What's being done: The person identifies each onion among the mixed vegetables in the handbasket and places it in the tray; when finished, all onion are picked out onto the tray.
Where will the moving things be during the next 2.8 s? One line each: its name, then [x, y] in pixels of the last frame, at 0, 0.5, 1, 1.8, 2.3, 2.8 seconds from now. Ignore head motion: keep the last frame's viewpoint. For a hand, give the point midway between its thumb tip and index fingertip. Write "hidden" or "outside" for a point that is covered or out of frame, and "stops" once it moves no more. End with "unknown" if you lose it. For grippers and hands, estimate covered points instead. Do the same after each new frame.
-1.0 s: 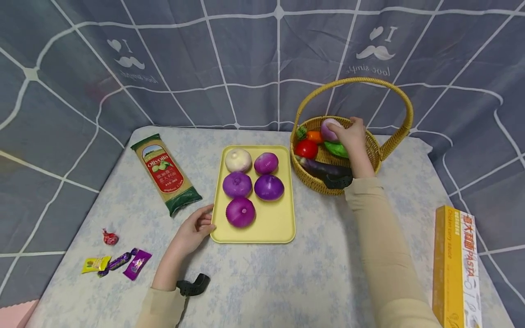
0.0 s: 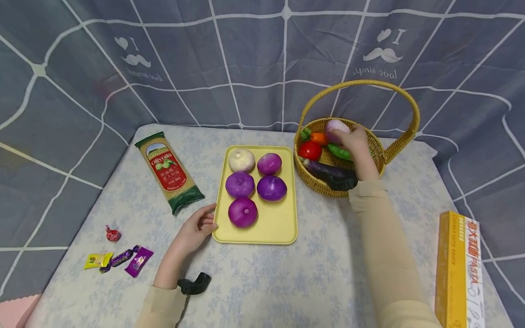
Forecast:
pale lilac onion: [337, 131] [327, 145] [297, 178] [275, 216] [274, 210] hidden
right hand: [342, 127] [330, 142] [299, 178] [273, 217] [275, 210] unknown

